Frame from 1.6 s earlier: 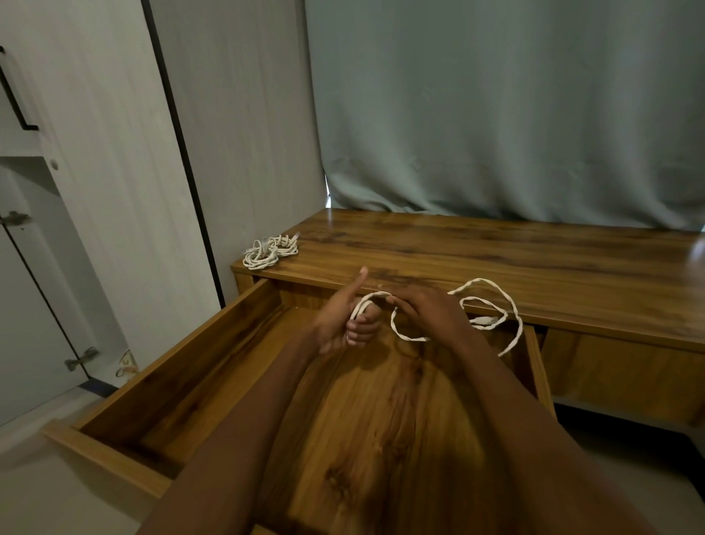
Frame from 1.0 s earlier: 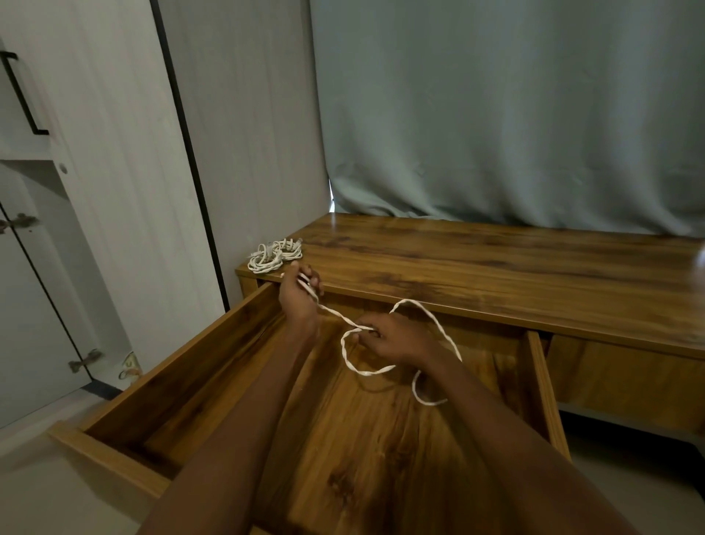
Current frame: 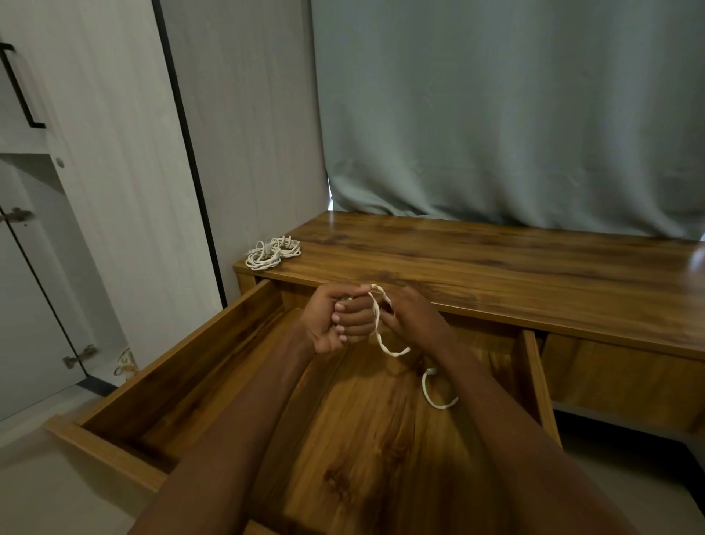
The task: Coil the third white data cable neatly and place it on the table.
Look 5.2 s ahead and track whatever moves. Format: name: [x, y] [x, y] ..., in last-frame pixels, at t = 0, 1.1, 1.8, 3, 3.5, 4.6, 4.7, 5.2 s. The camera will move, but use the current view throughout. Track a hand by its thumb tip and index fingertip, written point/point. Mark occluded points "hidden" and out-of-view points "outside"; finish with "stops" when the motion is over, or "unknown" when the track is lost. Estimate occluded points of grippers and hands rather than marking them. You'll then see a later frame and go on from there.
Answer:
white data cable: [382, 334] [335, 334] [379, 292] [357, 305] [349, 307] [368, 309] [364, 295] [326, 297]
left hand: [374, 289]/[344, 308] [298, 253]/[317, 264] [368, 297]/[347, 327] [354, 273]/[328, 294] [321, 248]/[325, 267] [363, 298]/[336, 313] [357, 280]/[332, 298] [319, 255]/[331, 267]
right hand: [374, 314]/[374, 309] [336, 335]/[327, 326] [402, 268]/[385, 283] [381, 305]/[373, 286] [361, 323]/[376, 322] [385, 303]/[391, 302] [385, 304]/[390, 305] [344, 330]/[345, 325]

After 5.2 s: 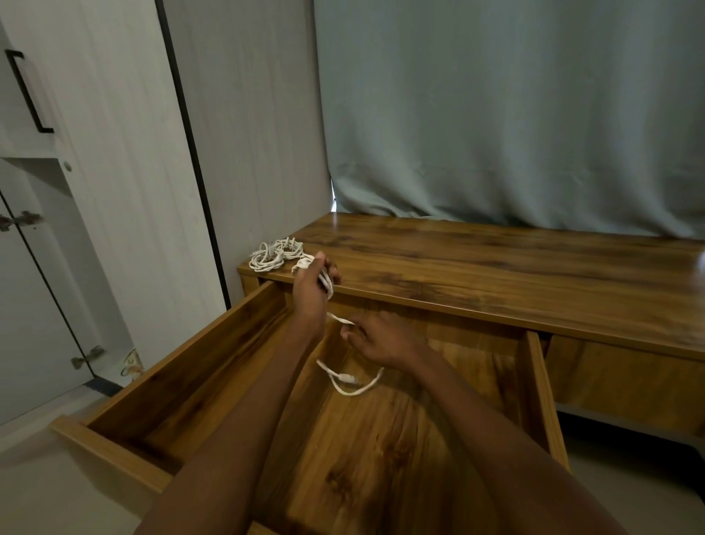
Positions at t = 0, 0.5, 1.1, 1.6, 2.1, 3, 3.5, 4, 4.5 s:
white data cable: [328, 298] [351, 334] [334, 294] [313, 291] [356, 316] [367, 305] [399, 307] [383, 304] [378, 308]
left hand: [321, 256]/[332, 268] [370, 295]/[353, 353] [320, 255]/[327, 277] [331, 273]/[343, 291] [361, 308]/[363, 326] [379, 331]/[381, 322] [398, 328]/[395, 311] [378, 287]/[389, 292] [377, 284]/[385, 298]
right hand: [346, 331]/[347, 326] [389, 304]/[390, 298] [361, 318]/[352, 314] [368, 340]/[348, 329] [390, 310]/[373, 323] [370, 309]/[384, 302] [399, 300]/[399, 306] [399, 276]/[389, 291] [402, 291]/[394, 288]

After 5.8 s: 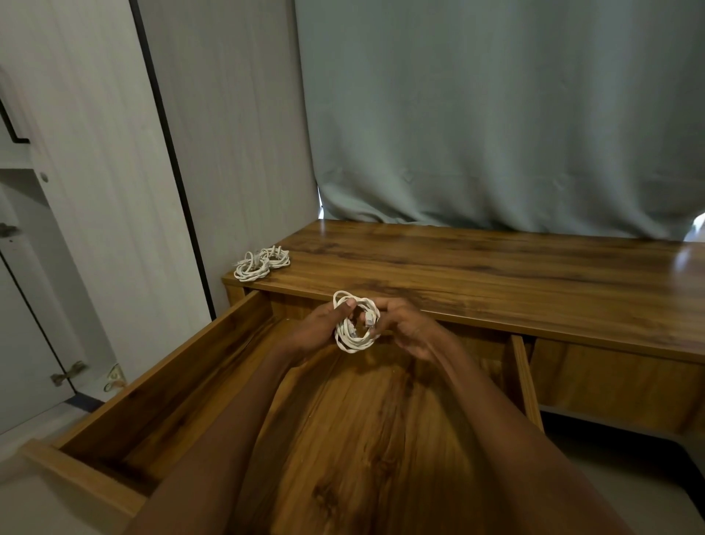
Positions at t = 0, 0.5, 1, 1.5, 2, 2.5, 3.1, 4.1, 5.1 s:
white data cable: [356, 322] [354, 317] [361, 336] [377, 343] [388, 335] [372, 328] [371, 320] [367, 327] [386, 329]
left hand: [354, 300]/[366, 313] [352, 294]/[367, 306] [365, 315]/[372, 331] [378, 342]/[388, 341] [385, 326]/[389, 307] [367, 307]/[372, 303] [366, 304]/[369, 292] [364, 305]/[369, 309] [384, 319]/[392, 300]
right hand: [369, 333]/[349, 310] [354, 303]/[353, 291] [374, 285]/[372, 287] [397, 281]/[387, 286] [404, 293]/[398, 292] [371, 316]/[363, 312] [375, 290]/[368, 297] [372, 306]/[369, 299] [394, 305]/[387, 308]

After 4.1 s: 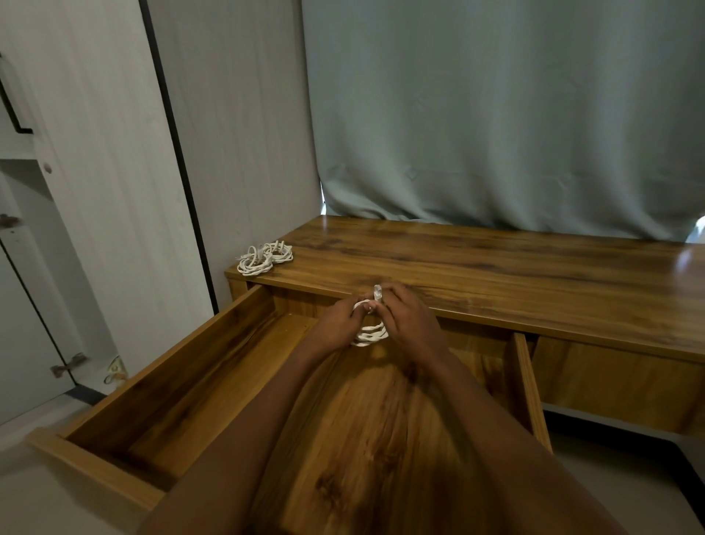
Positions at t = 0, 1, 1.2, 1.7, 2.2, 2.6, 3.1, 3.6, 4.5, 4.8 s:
white data cable: [371, 322] [389, 325] [384, 323] [364, 314] [370, 306] [363, 314] [368, 319] [376, 315] [352, 326] [324, 314]
left hand: [368, 301]/[373, 305] [389, 315]/[396, 296] [383, 311]/[389, 297] [364, 298]/[368, 293] [364, 292]/[372, 280] [358, 295]/[366, 294] [370, 299]/[374, 304] [370, 299]/[370, 301] [350, 293]/[353, 306] [282, 267]/[276, 274]
right hand: [377, 302]/[373, 295] [398, 302]/[391, 304] [392, 294]/[389, 290] [368, 314]/[361, 310] [371, 313]/[364, 283] [367, 307]/[367, 286] [382, 288]/[374, 298] [387, 286]/[373, 296] [364, 307]/[358, 313] [339, 301]/[336, 306]

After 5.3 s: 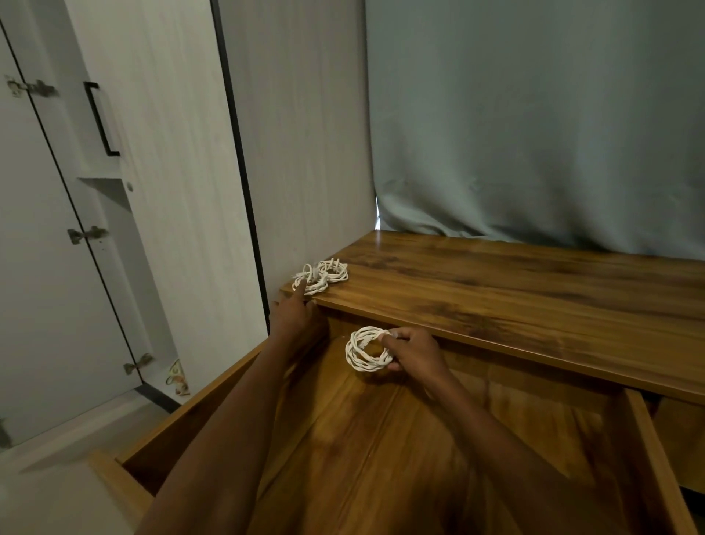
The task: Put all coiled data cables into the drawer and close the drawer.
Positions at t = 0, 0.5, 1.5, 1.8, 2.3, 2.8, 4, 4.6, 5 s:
white data cable: [370, 349] [379, 356] [526, 424] [526, 422] [542, 414] [544, 408] [556, 411] stops
white data cable: [310, 281] [307, 283] [466, 407] [482, 405] [487, 404] [493, 398] stops
white data cable: [333, 270] [333, 270] [333, 270] [333, 270] [333, 270] [333, 270] [333, 270] [358, 286] [377, 300]
left hand: [314, 302]/[304, 281] [311, 296]/[308, 284] [454, 426]/[448, 404] [472, 426]/[465, 409] [472, 413]/[473, 399] [481, 415]/[485, 393] [338, 284]/[327, 267] [356, 312]/[353, 291] [372, 315]/[372, 304]
right hand: [382, 335]/[381, 336] [391, 346]/[390, 347] [557, 427]/[550, 414] [542, 423]/[531, 408] [559, 444]/[542, 403] [558, 440]/[546, 396] [379, 317]/[392, 300] [395, 329]/[395, 303] [451, 349]/[441, 338]

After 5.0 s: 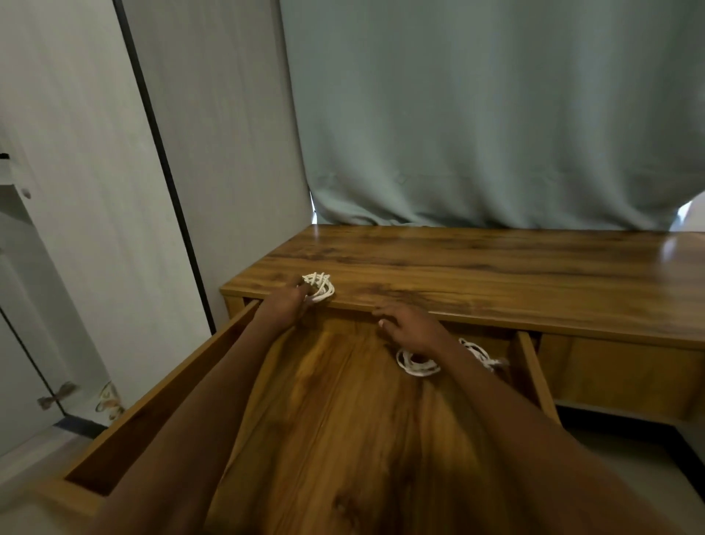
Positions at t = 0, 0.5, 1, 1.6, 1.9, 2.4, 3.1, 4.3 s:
white data cable: [317, 287] [454, 406] [473, 412] [502, 523] outside outside hidden hidden
wooden drawer: [325, 441] [325, 441] [325, 441] [325, 441] [325, 441] [325, 413] [352, 358] [369, 339]
left hand: [314, 301]/[313, 292] [433, 414]/[429, 401] [455, 423]/[453, 399] [484, 501]/[456, 458] outside/[449, 488] [473, 490]/[438, 413] [463, 441]/[442, 390] [459, 370]/[447, 333]
right hand: [385, 322]/[377, 314] [488, 344]/[478, 343] [497, 380]/[488, 377] [499, 461]/[498, 458] outside [545, 513]/[544, 459] [501, 448]/[526, 406] [496, 375]/[507, 339]

